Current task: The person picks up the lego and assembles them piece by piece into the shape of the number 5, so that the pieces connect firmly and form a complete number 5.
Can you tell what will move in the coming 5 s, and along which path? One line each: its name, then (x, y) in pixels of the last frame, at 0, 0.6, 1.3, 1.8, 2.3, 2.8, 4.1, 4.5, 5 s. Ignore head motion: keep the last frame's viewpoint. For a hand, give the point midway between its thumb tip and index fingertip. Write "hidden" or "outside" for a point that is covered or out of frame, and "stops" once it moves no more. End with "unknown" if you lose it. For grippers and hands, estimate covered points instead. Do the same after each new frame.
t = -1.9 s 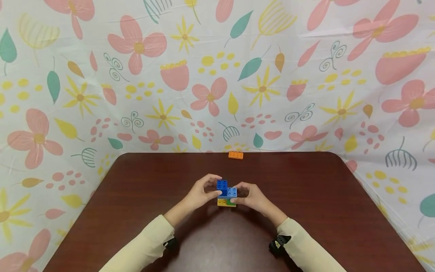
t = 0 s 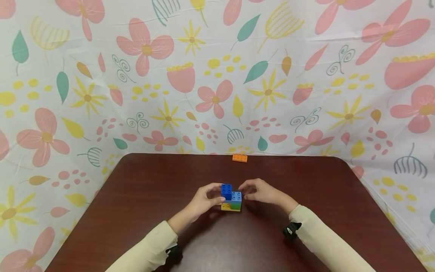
right hand: (248, 193) (252, 172) (256, 158) (254, 156) (249, 158) (250, 160) (247, 164) (248, 161) (248, 159)

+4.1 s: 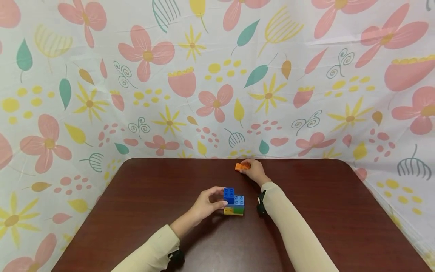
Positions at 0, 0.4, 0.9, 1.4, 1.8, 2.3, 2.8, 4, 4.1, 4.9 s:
flat orange lego brick: (243, 167) (245, 163) (245, 161) (242, 162) (242, 164) (240, 170) (236, 181) (234, 189) stops
right hand: (248, 167) (250, 164) (250, 162) (246, 163) (245, 165) (244, 173) (240, 184) (237, 194) stops

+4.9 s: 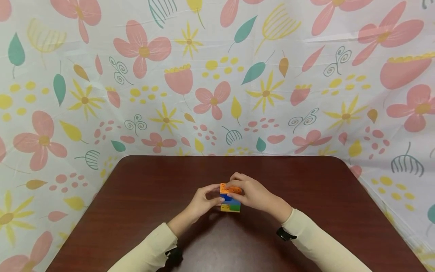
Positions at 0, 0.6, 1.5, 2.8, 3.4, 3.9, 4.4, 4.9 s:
dark blue square lego brick: (226, 197) (226, 197) (226, 197) (225, 195) (225, 189) (225, 180) (225, 176) (226, 176)
flat orange lego brick: (230, 188) (230, 188) (231, 188) (230, 187) (230, 180) (229, 171) stops
light blue, green and yellow lego stack: (230, 206) (230, 206) (230, 206) (230, 203) (229, 200) (230, 194) stops
left hand: (231, 192) (231, 192) (231, 189) (229, 185) (228, 180) (228, 171) (227, 169) (229, 168)
right hand: (233, 194) (234, 195) (251, 185) (244, 203) (244, 199) (245, 191) stops

